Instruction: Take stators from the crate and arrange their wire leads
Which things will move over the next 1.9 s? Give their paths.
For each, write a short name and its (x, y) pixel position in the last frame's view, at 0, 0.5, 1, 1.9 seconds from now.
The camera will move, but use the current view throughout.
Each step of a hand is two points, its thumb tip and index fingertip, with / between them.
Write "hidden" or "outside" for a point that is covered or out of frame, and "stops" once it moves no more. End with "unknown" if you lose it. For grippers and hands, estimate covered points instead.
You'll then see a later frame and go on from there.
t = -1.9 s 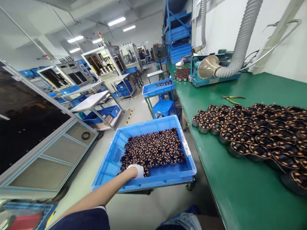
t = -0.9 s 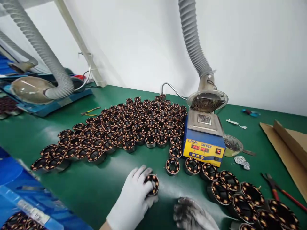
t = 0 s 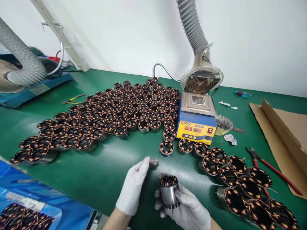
left hand: (154, 160)/(160, 165) (152, 169)/(150, 158) (149, 161)/(153, 160) (158, 171)/(156, 163)
right hand: (176, 195)/(162, 184) (181, 182)/(163, 182) (179, 186)/(160, 189) (157, 196)/(164, 186)

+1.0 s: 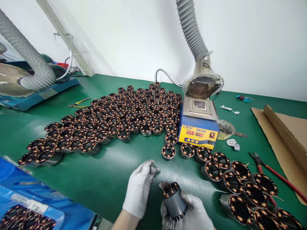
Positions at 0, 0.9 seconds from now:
copper-wound stator with metal shell: (175, 201) (168, 196)
left hand: (152, 165)/(155, 163) (160, 176)/(158, 167)
right hand: (181, 191)/(162, 193) (159, 201)/(167, 191)

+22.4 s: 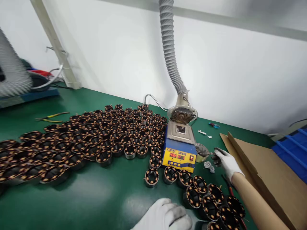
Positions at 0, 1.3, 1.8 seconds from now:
right hand: (213, 151)/(213, 149) (196, 219)/(191, 228) outside/(156, 219)

